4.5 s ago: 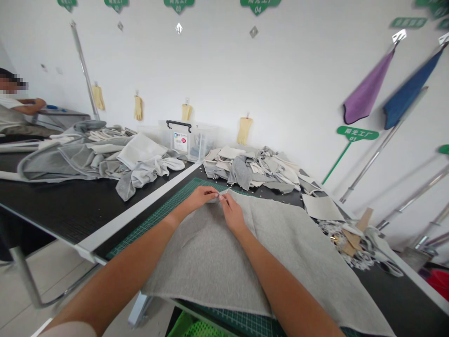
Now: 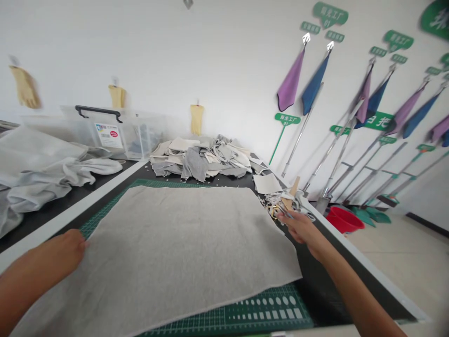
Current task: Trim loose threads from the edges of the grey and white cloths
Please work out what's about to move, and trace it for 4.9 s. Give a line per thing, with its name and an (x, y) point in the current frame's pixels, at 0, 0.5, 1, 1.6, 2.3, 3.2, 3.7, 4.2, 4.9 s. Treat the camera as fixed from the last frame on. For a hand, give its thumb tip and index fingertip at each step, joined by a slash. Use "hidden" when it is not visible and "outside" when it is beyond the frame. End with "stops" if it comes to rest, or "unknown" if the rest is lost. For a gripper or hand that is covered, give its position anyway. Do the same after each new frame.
large light grey cloth: hidden (188, 249) (164, 249) (164, 248) (172, 243) (170, 248) (175, 241) stops
blue thread snips: (285, 213) (264, 209) (263, 205) (265, 203) (267, 201) (268, 200) (266, 202) hidden hidden
right hand: (277, 214)/(277, 217) (261, 213)/(262, 215) (259, 208)/(261, 212) unknown

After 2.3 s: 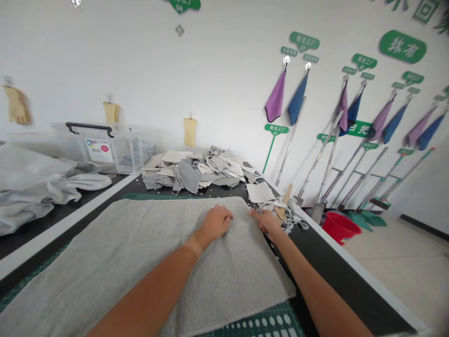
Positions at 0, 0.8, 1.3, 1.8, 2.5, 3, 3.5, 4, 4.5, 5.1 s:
left hand: (229, 217)/(234, 219) (223, 199)/(223, 199) (241, 208)/(241, 207) (241, 208)/(242, 210) (241, 209)/(241, 214) (241, 210)/(240, 216) stops
right hand: (250, 212)/(254, 217) (251, 209)/(249, 210) (248, 209)/(247, 213) (248, 209)/(250, 217) (246, 211)/(247, 220) stops

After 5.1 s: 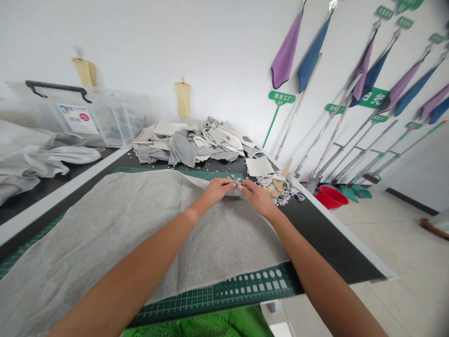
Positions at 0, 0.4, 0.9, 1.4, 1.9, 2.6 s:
large light grey cloth: (151, 232) (151, 233) (151, 233) (151, 232) (152, 233) (175, 217)
blue thread snips: hidden hidden hidden hidden (252, 188) (271, 194)
left hand: (237, 184)/(240, 186) (237, 185)/(239, 188) (238, 185)/(239, 188) (235, 182)/(237, 184) (219, 168)/(223, 168) (190, 118)/(194, 119)

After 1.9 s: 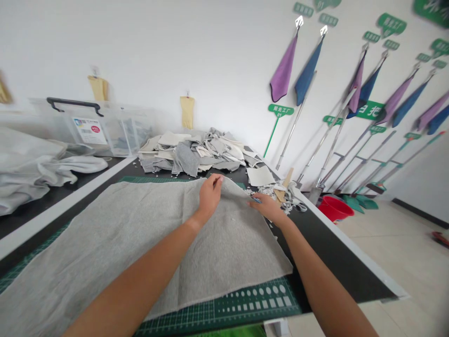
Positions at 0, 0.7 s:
large light grey cloth: (154, 243) (179, 228)
blue thread snips: (254, 198) (272, 205)
left hand: (221, 178)/(225, 178) (195, 133)/(199, 133)
right hand: (249, 202)/(251, 203) (260, 215)/(259, 214)

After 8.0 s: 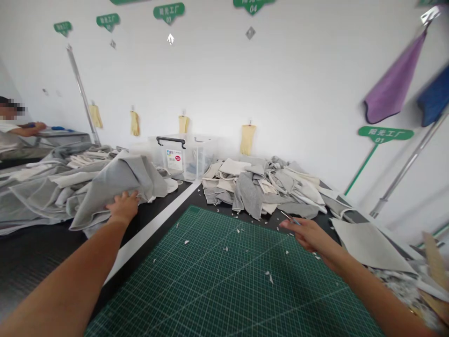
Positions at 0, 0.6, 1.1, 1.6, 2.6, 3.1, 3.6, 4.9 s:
blue thread snips: (291, 220) (287, 223) (295, 227) (296, 231) (305, 235) (314, 265) (325, 307) (315, 315)
grey cloth with pale backing: hidden hidden hidden (216, 193) (230, 170) (273, 326) hidden (205, 248)
off-white cloth: hidden hidden hidden (224, 180) (263, 140) hidden hidden outside
right hand: (282, 221)/(283, 227) (278, 223)/(277, 229) (286, 228)/(284, 235) (287, 232)/(285, 239) (297, 234)/(299, 248) (334, 298)/(344, 317) (319, 314)/(317, 325) (311, 320)/(308, 331)

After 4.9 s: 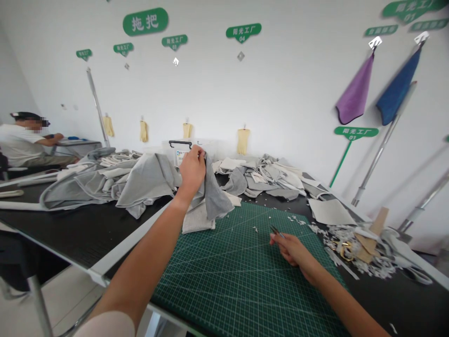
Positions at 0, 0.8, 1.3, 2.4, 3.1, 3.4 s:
blue thread snips: (275, 231) (295, 217) (305, 217) (328, 200) (418, 139) outside
grey cloth with pale backing: (213, 195) (280, 234) (282, 243) (299, 267) (323, 215) (310, 223)
left hand: (202, 154)/(204, 153) (268, 180)/(271, 182) (277, 191)/(278, 193) (326, 243)/(331, 227) (316, 176)/(309, 173) (305, 130)/(299, 139)
right hand: (272, 231)/(272, 242) (285, 218)/(280, 214) (295, 216)/(292, 223) (317, 203)/(323, 216) (382, 145)/(376, 154) (428, 103)/(428, 119)

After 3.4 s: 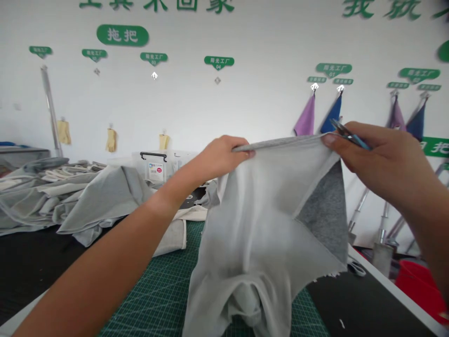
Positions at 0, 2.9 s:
blue thread snips: (349, 136) (258, 223)
grey cloth with pale backing: (263, 234) (237, 313)
right hand: (327, 139)/(331, 149) (254, 223)/(255, 223)

